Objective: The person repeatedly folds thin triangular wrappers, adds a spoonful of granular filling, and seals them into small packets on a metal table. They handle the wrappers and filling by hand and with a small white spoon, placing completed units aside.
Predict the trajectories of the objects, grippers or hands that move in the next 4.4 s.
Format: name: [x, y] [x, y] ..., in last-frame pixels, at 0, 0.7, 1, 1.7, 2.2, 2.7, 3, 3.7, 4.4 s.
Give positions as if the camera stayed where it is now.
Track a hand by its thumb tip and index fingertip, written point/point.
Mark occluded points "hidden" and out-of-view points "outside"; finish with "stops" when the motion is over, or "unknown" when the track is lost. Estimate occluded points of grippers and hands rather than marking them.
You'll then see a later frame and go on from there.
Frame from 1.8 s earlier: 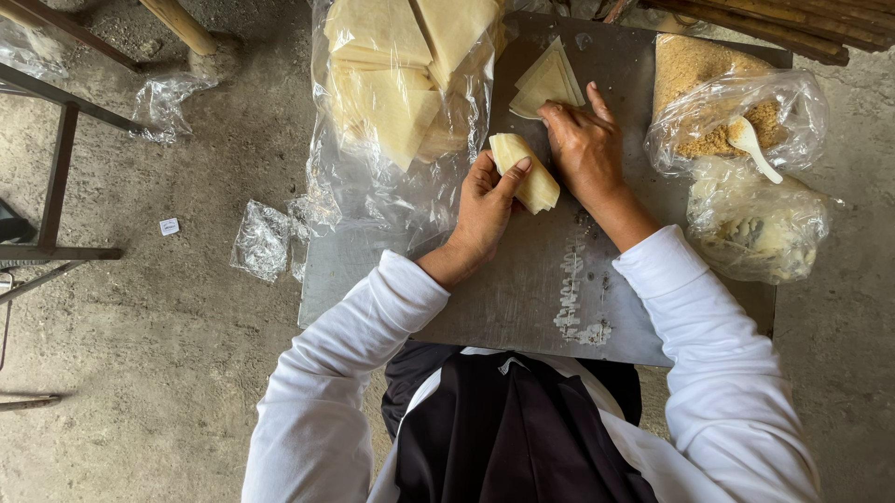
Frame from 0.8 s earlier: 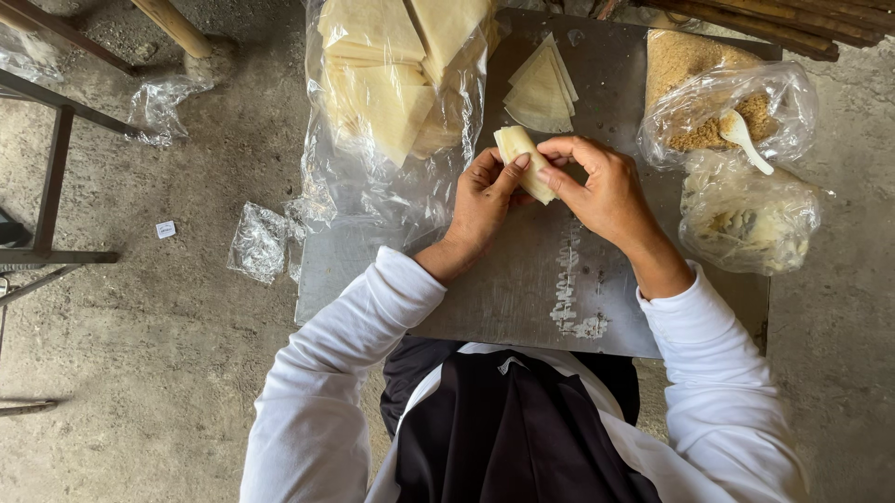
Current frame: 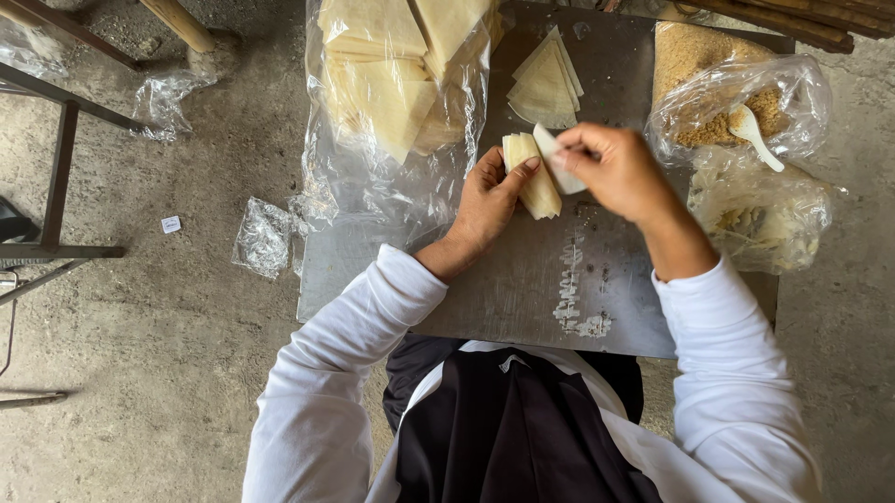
thin triangular wrapper: [559, 159] [543, 87] [540, 94] [541, 104] stops
thin triangular wrapper: hidden hidden hidden hidden [546, 149] [547, 167] [558, 169] [557, 176] [562, 168]
right hand: [561, 150]/[555, 144] [545, 108]/[541, 100] [540, 118]/[536, 109] [572, 117]/[564, 99] [553, 167]/[553, 144] [551, 168]/[551, 163] [561, 162]/[556, 159] [558, 175]/[556, 169] [563, 153]/[558, 144]

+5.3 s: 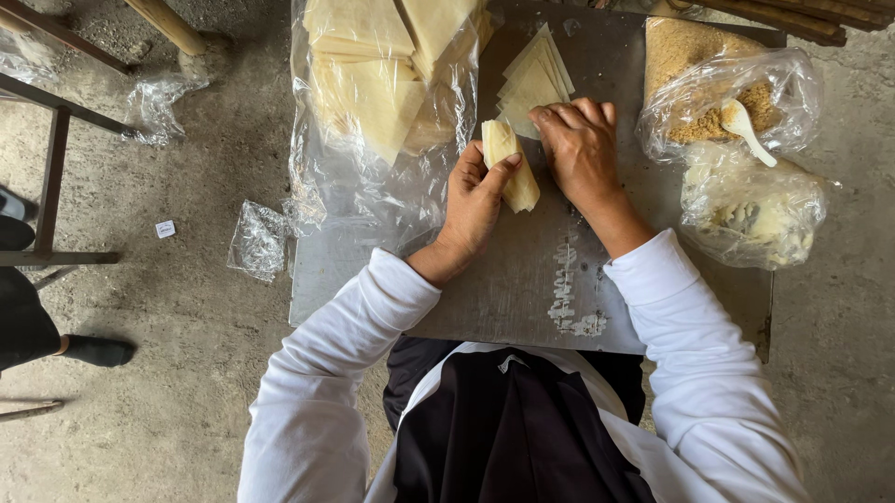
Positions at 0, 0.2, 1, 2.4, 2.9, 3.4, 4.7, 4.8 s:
thin triangular wrapper: hidden hidden hidden [565, 137] [591, 77] [524, 111] [525, 117] [525, 119]
right hand: [537, 119]/[530, 108] [539, 129]/[532, 117] [537, 141]/[530, 128] [577, 118]/[574, 110] [593, 74]/[595, 70] [539, 132]/[530, 119] [519, 165]/[520, 147] [531, 154]/[524, 139]

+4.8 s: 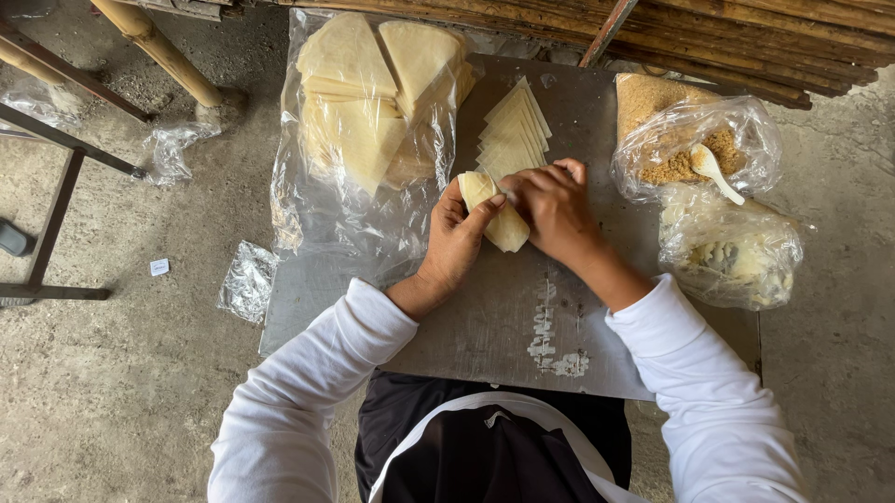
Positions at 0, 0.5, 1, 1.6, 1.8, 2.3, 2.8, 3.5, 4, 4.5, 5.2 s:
rolled bundle of pale wrappers: [494, 211] [501, 208] [506, 212] [491, 203] [492, 206] [487, 200] [490, 198] [505, 199] [489, 196] [475, 188] [473, 188]
thin triangular wrapper: hidden hidden [542, 213] [511, 161] [511, 162] [513, 166] [514, 167] [516, 172] [516, 172] hidden hidden
thin triangular wrapper: hidden hidden hidden hidden hidden hidden hidden hidden [563, 163] [513, 171] [515, 180]
left hand: [497, 199]/[493, 190] [500, 196]/[506, 195] [502, 197]/[505, 205] [483, 186]/[489, 194] [486, 188]/[491, 195] [480, 184]/[485, 189] [480, 181]/[487, 187] [496, 194]/[503, 194] [484, 183]/[488, 184] [467, 176]/[470, 178] [468, 176]/[471, 177]
right hand: [515, 194]/[508, 179] [512, 227]/[516, 177] [526, 201]/[517, 188] [526, 178]/[518, 165] [517, 192]/[511, 175] [507, 205]/[505, 190] [509, 208]/[510, 196] [517, 204]/[520, 178] [581, 149]/[580, 144] [515, 196]/[511, 184] [511, 219]/[509, 213]

